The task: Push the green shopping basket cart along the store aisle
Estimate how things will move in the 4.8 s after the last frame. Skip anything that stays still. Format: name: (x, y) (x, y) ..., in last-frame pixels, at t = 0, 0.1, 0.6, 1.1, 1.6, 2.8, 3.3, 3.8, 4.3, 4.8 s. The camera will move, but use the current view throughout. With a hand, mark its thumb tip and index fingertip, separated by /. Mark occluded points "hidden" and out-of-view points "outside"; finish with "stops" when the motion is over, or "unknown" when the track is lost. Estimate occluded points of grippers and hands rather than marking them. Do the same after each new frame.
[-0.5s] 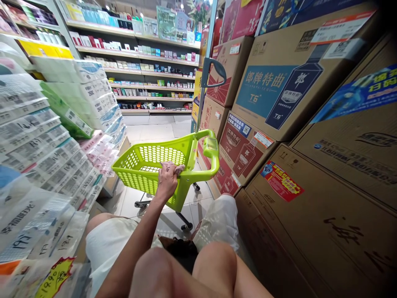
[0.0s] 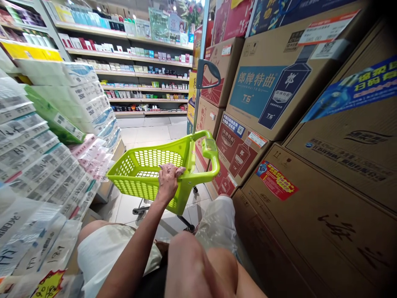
pinkish cleaning cloth: (170, 170) (171, 170) (172, 174) (168, 171) (189, 167) (189, 149) (187, 142) (189, 167) (178, 170) (171, 177)
left hand: (175, 174)/(178, 171) (175, 174)/(179, 171) (175, 178)/(179, 173) (172, 177)/(177, 170) (189, 167)/(195, 167) (192, 153)/(191, 155) (188, 142)/(189, 143) (193, 170)/(196, 172) (180, 178)/(184, 175) (174, 184)/(177, 179)

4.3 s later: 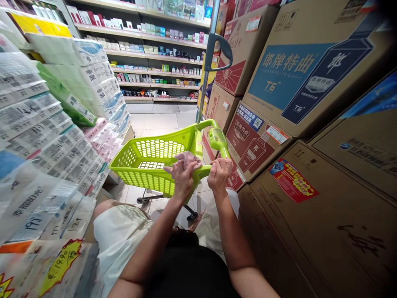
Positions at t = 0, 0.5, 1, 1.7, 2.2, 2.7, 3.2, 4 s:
pinkish cleaning cloth: (186, 160) (178, 166) (160, 169) (157, 168) (155, 175) (175, 175) (167, 175) (160, 177)
left hand: (188, 168)/(192, 165) (181, 174)/(184, 168) (161, 174)/(159, 169) (162, 172)/(165, 165) (155, 178)/(151, 172) (170, 178)/(171, 171) (173, 178)/(174, 171) (159, 175)/(158, 174)
right hand: (215, 166)/(209, 168) (213, 166)/(207, 168) (211, 167)/(206, 169) (210, 167)/(205, 170) (209, 169)/(203, 168) (206, 172)/(201, 166) (204, 173)/(199, 165) (195, 175)/(190, 165)

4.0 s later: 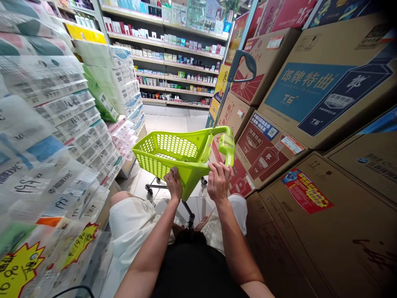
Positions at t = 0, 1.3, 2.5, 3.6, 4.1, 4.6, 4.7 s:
green shopping basket cart: (182, 156) (190, 154) (185, 155) (181, 157) stops
pinkish cleaning cloth: (174, 173) (184, 173) (183, 181) hidden (186, 162) (179, 164) (166, 160)
left hand: (173, 171)/(172, 170) (187, 173)/(187, 172) (184, 179)/(184, 176) unknown
right hand: (211, 173)/(207, 164) (212, 175)/(208, 165) (215, 176)/(210, 165) (202, 169)/(202, 162) (211, 168)/(207, 162) (202, 169)/(197, 160) (199, 170)/(193, 160)

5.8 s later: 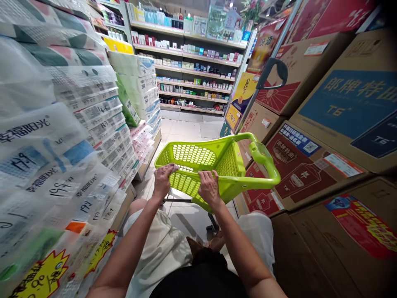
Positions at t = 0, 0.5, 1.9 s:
pinkish cleaning cloth: (167, 168) (155, 166) (197, 173)
left hand: (163, 174)/(169, 165) (155, 173)/(155, 164) (198, 178)/(201, 170)
right hand: (203, 183)/(197, 174) (204, 183)/(198, 174) (225, 179)/(220, 168)

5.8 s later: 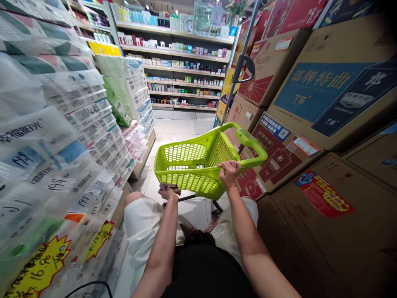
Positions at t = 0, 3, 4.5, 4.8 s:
right hand: (223, 169)/(218, 169) (200, 175)/(196, 169) (204, 178)/(199, 173) (205, 178)/(200, 173)

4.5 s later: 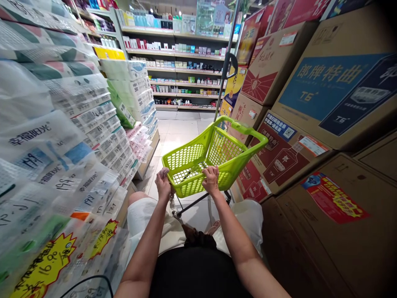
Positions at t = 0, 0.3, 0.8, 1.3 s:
pinkish cleaning cloth: (166, 174) (173, 180) (175, 176) (168, 168)
left hand: (165, 171)/(165, 170) (173, 177)/(174, 176) (175, 179)/(177, 175) (169, 171)/(170, 170)
right hand: (206, 179)/(201, 173) (207, 179)/(203, 174) (200, 184)/(192, 182) (200, 186)/(195, 186)

